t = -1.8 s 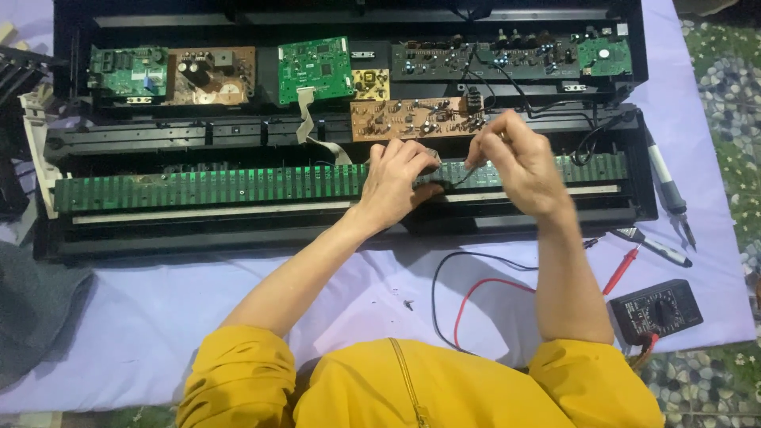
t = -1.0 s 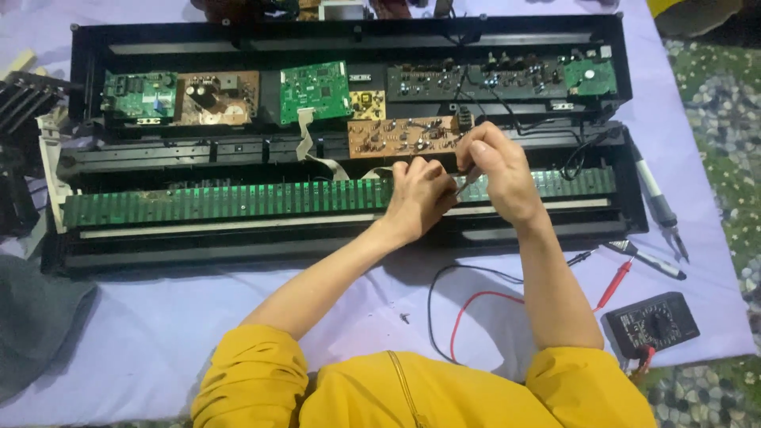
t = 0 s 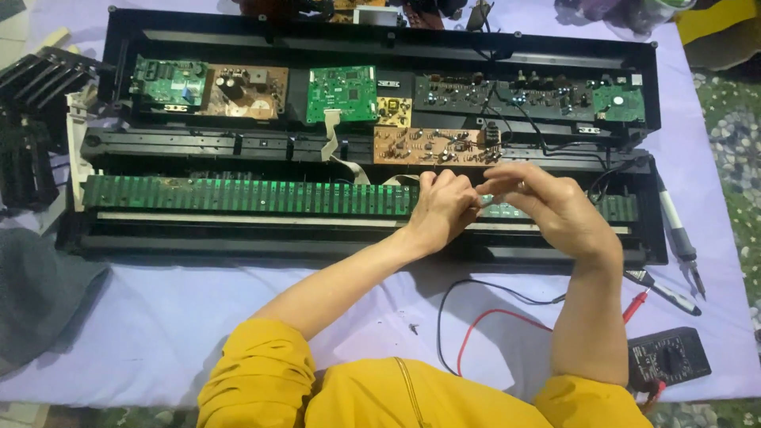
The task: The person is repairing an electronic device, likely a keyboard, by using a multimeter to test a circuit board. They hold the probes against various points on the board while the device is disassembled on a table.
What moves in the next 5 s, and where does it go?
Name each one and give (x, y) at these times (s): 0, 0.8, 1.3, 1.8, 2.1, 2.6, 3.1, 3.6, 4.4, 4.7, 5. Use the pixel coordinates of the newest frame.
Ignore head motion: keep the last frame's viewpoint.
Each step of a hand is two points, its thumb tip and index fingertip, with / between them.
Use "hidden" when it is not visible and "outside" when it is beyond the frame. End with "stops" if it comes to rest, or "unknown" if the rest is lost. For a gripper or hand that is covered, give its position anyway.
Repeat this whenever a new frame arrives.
metal tweezers: (499, 197) (538, 182) (430, 177) (422, 178) (423, 177) (415, 181) hidden hidden (405, 178) stops
left hand: (476, 210)/(471, 209) (418, 171)/(419, 163) (401, 197)/(397, 189) (400, 201)/(398, 190) (400, 199)/(397, 190) (400, 200)/(399, 191) (400, 201)/(400, 193) (402, 199)/(398, 196) (407, 197)/(403, 192) stops
right hand: (504, 196)/(484, 174) (573, 163)/(570, 156) (437, 160)/(433, 156) (429, 157)/(429, 154) (429, 155)/(430, 154) (422, 142)/(410, 160) (402, 153)/(427, 182) (390, 150)/(395, 184) (390, 167)/(387, 149) (395, 171)/(381, 154) (400, 158)/(397, 148)

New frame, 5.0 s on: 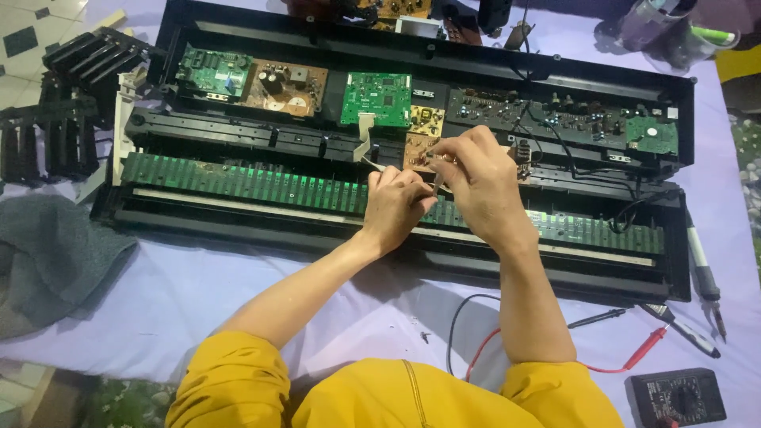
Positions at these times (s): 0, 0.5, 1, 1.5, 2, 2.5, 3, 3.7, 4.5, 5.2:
right hand: (434, 160)/(433, 150) (432, 162)/(433, 150) (437, 159)/(431, 151) (430, 164)/(427, 163) (438, 157)/(433, 150) (435, 156)/(432, 150) (430, 172)/(416, 152) (434, 165)/(434, 152) (430, 166)/(433, 151) (439, 178)/(417, 163)

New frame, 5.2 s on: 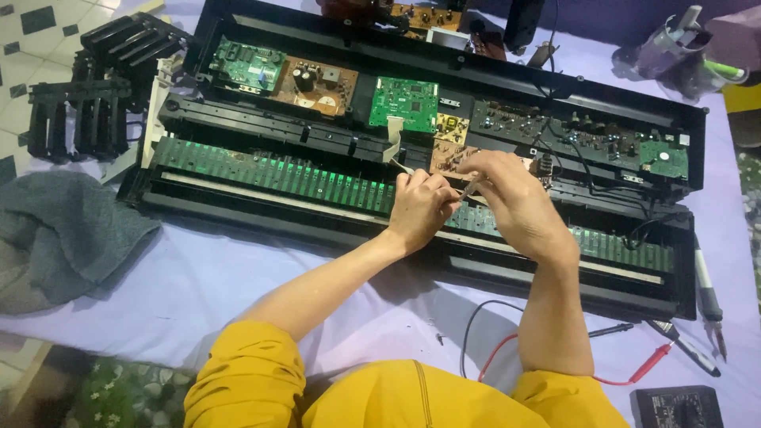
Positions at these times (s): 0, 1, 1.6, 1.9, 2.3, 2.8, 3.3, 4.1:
right hand: (475, 182)/(456, 166) (472, 166)/(475, 150) (474, 177)/(462, 151) (483, 168)/(481, 163) (483, 183)/(470, 164) (475, 174)/(464, 169) (482, 172)/(471, 169) (485, 167)/(482, 166)

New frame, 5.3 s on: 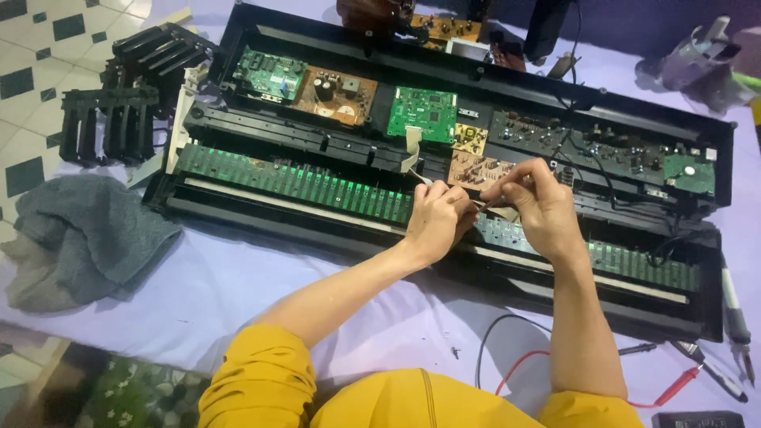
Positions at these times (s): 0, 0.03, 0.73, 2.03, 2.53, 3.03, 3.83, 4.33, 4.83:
metal tweezers: (497, 201) (497, 200) (496, 196) (482, 198) (482, 201) (482, 205) (493, 200) stops
right hand: (503, 184)/(501, 183) (504, 184)/(501, 183) (501, 177)/(500, 175) (491, 152)/(478, 166) (506, 158)/(487, 176) (483, 190)/(480, 177) (493, 190)/(486, 177) (499, 197)/(483, 182) (495, 198)/(479, 185)

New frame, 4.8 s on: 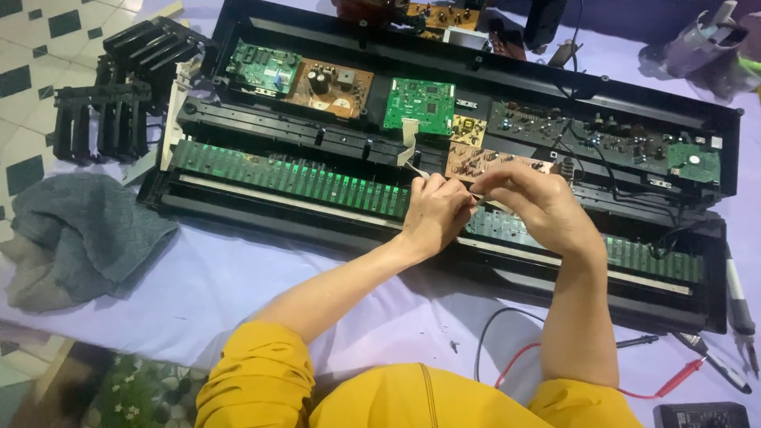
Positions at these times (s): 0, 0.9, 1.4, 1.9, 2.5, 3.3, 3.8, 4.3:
right hand: (492, 191)/(476, 178) (483, 216)/(466, 203) (495, 176)/(490, 174) (503, 177)/(493, 177) (509, 170)/(505, 172) (531, 151)/(506, 163) (494, 156)/(492, 198) (504, 143)/(488, 178)

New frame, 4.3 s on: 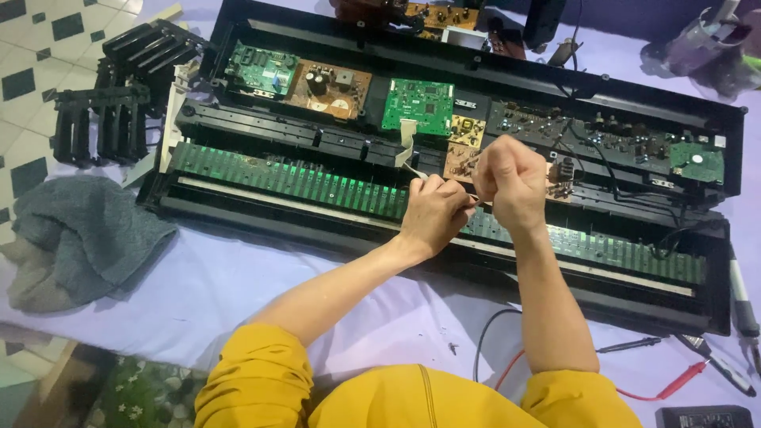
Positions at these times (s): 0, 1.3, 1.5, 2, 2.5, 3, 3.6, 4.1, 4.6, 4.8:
right hand: (498, 143)/(483, 178) (488, 167)/(493, 164) (491, 171)/(481, 162) (492, 179)/(491, 167) (493, 191)/(483, 171) (495, 205)/(464, 181) (495, 190)/(480, 184) (479, 200)/(466, 179) (488, 176)/(487, 172) (514, 160)/(509, 160)

